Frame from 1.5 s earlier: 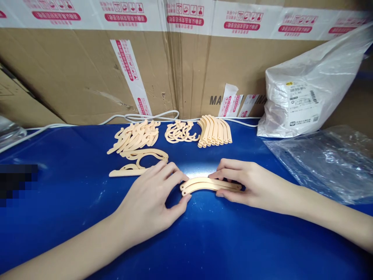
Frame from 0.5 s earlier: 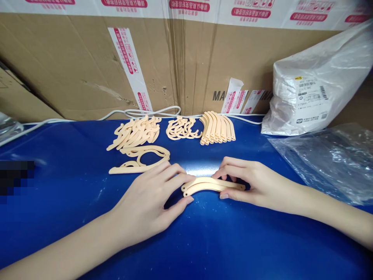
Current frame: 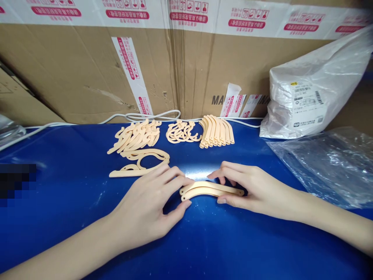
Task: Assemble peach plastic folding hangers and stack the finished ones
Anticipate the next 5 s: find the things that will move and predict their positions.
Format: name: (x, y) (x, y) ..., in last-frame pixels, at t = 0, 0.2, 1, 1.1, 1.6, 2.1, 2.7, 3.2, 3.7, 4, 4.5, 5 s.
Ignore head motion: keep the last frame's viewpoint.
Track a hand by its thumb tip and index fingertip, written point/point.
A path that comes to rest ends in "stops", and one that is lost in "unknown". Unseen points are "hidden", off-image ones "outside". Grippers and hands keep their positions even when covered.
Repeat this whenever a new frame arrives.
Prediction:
peach curved hanger arm: (211, 191) (218, 196) (215, 192) (214, 192) (214, 192) (214, 196) stops
peach hanger hook: hidden hidden hidden hidden (180, 137) (190, 163) (190, 168) (187, 166) stops
left hand: (188, 199)/(194, 188) (193, 203)/(193, 183) (182, 140)/(181, 138) (182, 138)/(181, 139) (182, 137)/(179, 139) (194, 164)/(189, 168) (198, 176)/(193, 178) (161, 137)/(155, 138) (137, 145)/(127, 143) (147, 145)/(135, 148) (143, 135)/(133, 137) (140, 147)/(131, 150)
right hand: (220, 202)/(211, 184) (222, 193)/(213, 180) (219, 205)/(211, 185) (217, 201)/(213, 186) (216, 202)/(218, 190) (216, 202)/(219, 192) (215, 207)/(219, 191) (224, 166)/(227, 170) (221, 171)/(227, 170) stops

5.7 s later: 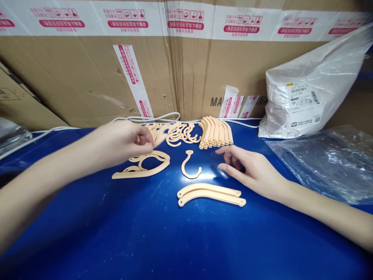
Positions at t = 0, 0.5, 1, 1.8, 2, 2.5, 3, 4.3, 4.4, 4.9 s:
peach notched hanger extension: (156, 140) (207, 177) (216, 155) (219, 158) (219, 158) (218, 158) (215, 159) stops
peach notched hanger extension: hidden hidden hidden (122, 144) (123, 144) (138, 141) (211, 170) (217, 163) stops
left hand: (152, 147)/(148, 150) (192, 187)/(186, 192) (121, 149)/(106, 153) (117, 147)/(110, 149) (117, 147)/(111, 151) (136, 144)/(130, 145) (186, 176)/(182, 179) (204, 185)/(205, 158) (204, 187)/(206, 162) (206, 190)/(207, 167)
right hand: (221, 168)/(219, 158) (223, 175)/(217, 165) (232, 154)/(229, 154) (236, 158)/(236, 157) (235, 157)/(235, 157) (235, 157)/(235, 157) (230, 168)/(223, 159) (227, 158)/(226, 158) (226, 160)/(225, 159) (226, 158)/(221, 157)

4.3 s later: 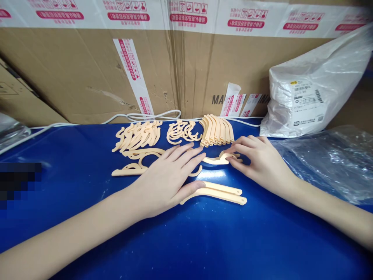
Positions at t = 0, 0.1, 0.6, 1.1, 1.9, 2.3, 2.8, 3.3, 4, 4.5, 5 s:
peach hanger hook: (189, 166) (189, 166) (189, 166) (189, 166) (184, 166) (182, 167) (180, 172) (173, 175) (207, 205) (199, 190) (212, 164)
left hand: (205, 183)/(206, 156) (206, 186)/(208, 160) (207, 189)/(209, 166) (207, 185)/(207, 160) (183, 175)/(189, 174) (182, 175)/(186, 174) (183, 175)/(185, 175) (171, 187)/(171, 187) (206, 235)/(205, 230) (201, 205)/(195, 197) (194, 195)/(197, 171)
right hand: (229, 157)/(228, 157) (228, 158)/(227, 158) (227, 156)/(223, 155) (230, 155)/(224, 155) (222, 166)/(213, 164) (222, 165)/(212, 164) (223, 167)/(213, 165) (223, 168)/(213, 166) (227, 187)/(204, 164) (222, 184)/(223, 188) (218, 176)/(214, 179)

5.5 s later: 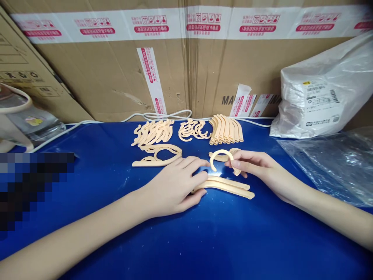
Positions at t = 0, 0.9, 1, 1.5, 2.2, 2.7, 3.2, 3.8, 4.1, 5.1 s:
peach curved hanger arm: (223, 187) (206, 208) (192, 182) (183, 172) (193, 173) (203, 177) (203, 177) (200, 179) (200, 179) (192, 179)
peach hanger hook: (228, 156) (231, 154) (229, 154) (231, 148) (238, 151) (238, 150) (236, 153) (234, 155) (234, 155) (223, 152)
left hand: (204, 190)/(200, 187) (210, 173)/(210, 180) (208, 164)/(206, 179) (202, 167)/(203, 167) (206, 171)/(212, 164) (213, 175)/(217, 165) (210, 173)/(219, 167) (209, 176)/(214, 169) (209, 176)/(213, 168) (217, 170)/(214, 176)
right hand: (230, 163)/(230, 170) (228, 161)/(227, 159) (225, 162)/(225, 158) (227, 157)/(230, 151) (233, 159)/(233, 148) (235, 159)/(232, 146) (232, 161)/(230, 151) (230, 162)/(225, 146) (230, 162)/(225, 146) (226, 175)/(222, 171)

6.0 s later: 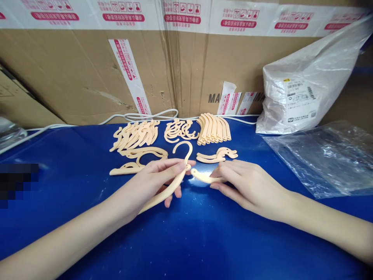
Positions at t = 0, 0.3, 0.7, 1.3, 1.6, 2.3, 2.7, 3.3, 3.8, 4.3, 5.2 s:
peach curved hanger arm: (163, 195) (162, 203) (162, 204) (167, 200) (157, 200) (154, 195) (186, 200) (209, 192) (216, 195) (221, 212) (223, 210)
peach curved hanger arm: (217, 180) (217, 180) (216, 184) (217, 189) (217, 187) (212, 170) (219, 156) (213, 164) (214, 168) (216, 167) (219, 166)
peach hanger hook: (188, 153) (192, 159) (191, 157) (194, 156) (196, 159) (203, 166) (213, 159) (215, 174) (215, 172) (218, 173) (220, 170)
left hand: (189, 162)/(195, 166) (194, 169)/(201, 169) (194, 176)/(199, 176) (193, 179)/(199, 184) (192, 184)/(193, 192) (199, 201)/(195, 188) (200, 203)/(202, 193) (194, 191)/(200, 185) (194, 198)/(199, 193) (206, 144)/(211, 148) (221, 152)/(219, 155)
right hand: (215, 183)/(217, 186) (217, 182)/(220, 187) (214, 189)/(220, 192) (215, 193)/(220, 196) (215, 193)/(216, 192) (216, 190)/(205, 175) (218, 175)/(220, 176) (225, 169)/(221, 174) (211, 199)/(214, 196) (218, 216)/(207, 213) (217, 213)/(205, 206)

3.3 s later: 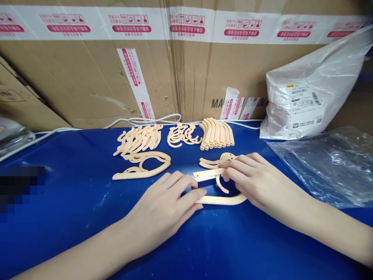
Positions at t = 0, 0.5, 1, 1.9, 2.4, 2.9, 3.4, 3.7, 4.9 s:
peach curved hanger arm: (214, 201) (222, 205) (227, 223) (230, 221) (230, 223) (233, 211) (237, 208) stops
peach curved hanger arm: (219, 172) (220, 176) (222, 175) (225, 174) (228, 175) (228, 169) (231, 166) (230, 164) (230, 163)
peach hanger hook: (220, 182) (221, 180) (224, 181) (226, 178) (226, 182) (229, 174) (233, 172) (232, 170) (230, 168)
peach notched hanger extension: (219, 165) (219, 165) (219, 165) (225, 163) (232, 157) (190, 210) (191, 211) (189, 208) (191, 215)
left hand: (200, 200)/(206, 193) (200, 207)/(204, 202) (212, 152)/(216, 155) (226, 159)/(224, 162) (215, 159)/(221, 165) (179, 206)/(194, 213) (196, 217)/(200, 213) (194, 209)/(196, 215) (197, 212)/(189, 222)
right hand: (231, 177)/(227, 182) (217, 209)/(220, 206) (225, 227)/(213, 223) (224, 224)/(211, 217) (225, 229)/(213, 222) (224, 224)/(218, 219) (225, 222)/(213, 209) (225, 221)/(214, 209) (222, 218)/(209, 203)

